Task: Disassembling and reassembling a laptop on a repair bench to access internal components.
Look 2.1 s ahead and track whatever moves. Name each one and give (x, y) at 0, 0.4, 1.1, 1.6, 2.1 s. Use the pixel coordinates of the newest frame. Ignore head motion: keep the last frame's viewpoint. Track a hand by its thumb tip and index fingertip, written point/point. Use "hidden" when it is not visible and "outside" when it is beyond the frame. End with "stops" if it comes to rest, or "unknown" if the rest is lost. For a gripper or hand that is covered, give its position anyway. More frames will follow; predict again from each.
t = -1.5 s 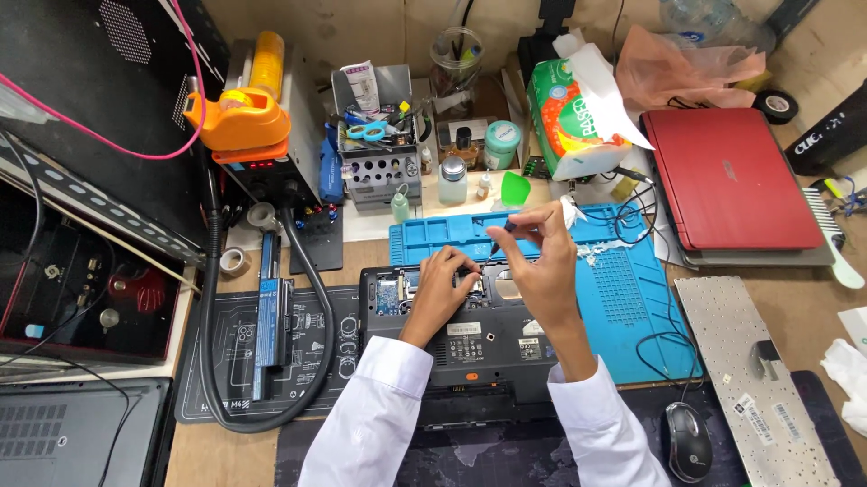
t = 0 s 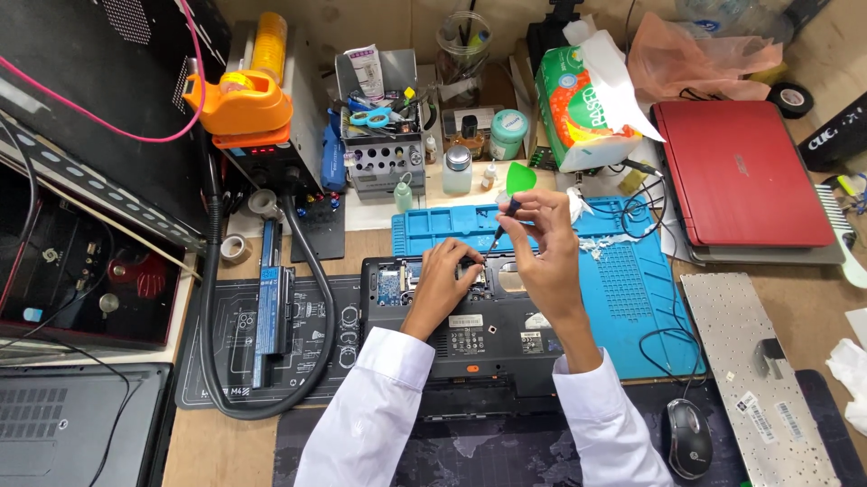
black precision screwdriver: (500, 231) (505, 227) (561, 301) stops
left hand: (482, 268)/(481, 264) (473, 255)/(470, 253) (443, 229)/(433, 231) (516, 219)/(511, 217) (516, 214)/(512, 214)
right hand: (504, 219)/(519, 196) (516, 222)/(545, 193) (578, 273)/(608, 258) (577, 278)/(608, 256) (575, 275)/(599, 259)

